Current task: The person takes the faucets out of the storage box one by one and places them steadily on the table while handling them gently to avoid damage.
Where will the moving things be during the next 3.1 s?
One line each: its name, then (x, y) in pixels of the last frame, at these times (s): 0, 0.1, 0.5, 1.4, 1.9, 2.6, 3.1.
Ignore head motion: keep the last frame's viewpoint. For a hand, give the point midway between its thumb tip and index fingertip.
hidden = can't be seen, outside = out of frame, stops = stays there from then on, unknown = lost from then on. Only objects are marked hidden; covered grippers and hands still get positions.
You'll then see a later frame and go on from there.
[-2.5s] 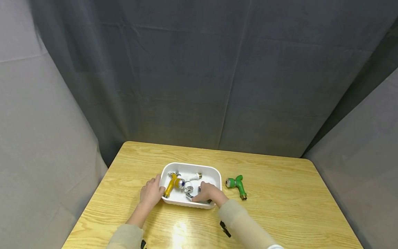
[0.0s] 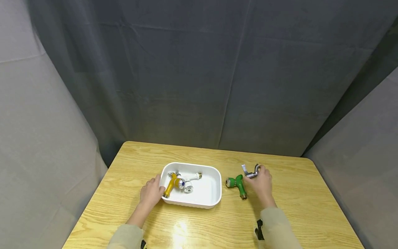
silver metal faucet: hidden (254, 176) (258, 185) (258, 188) stops

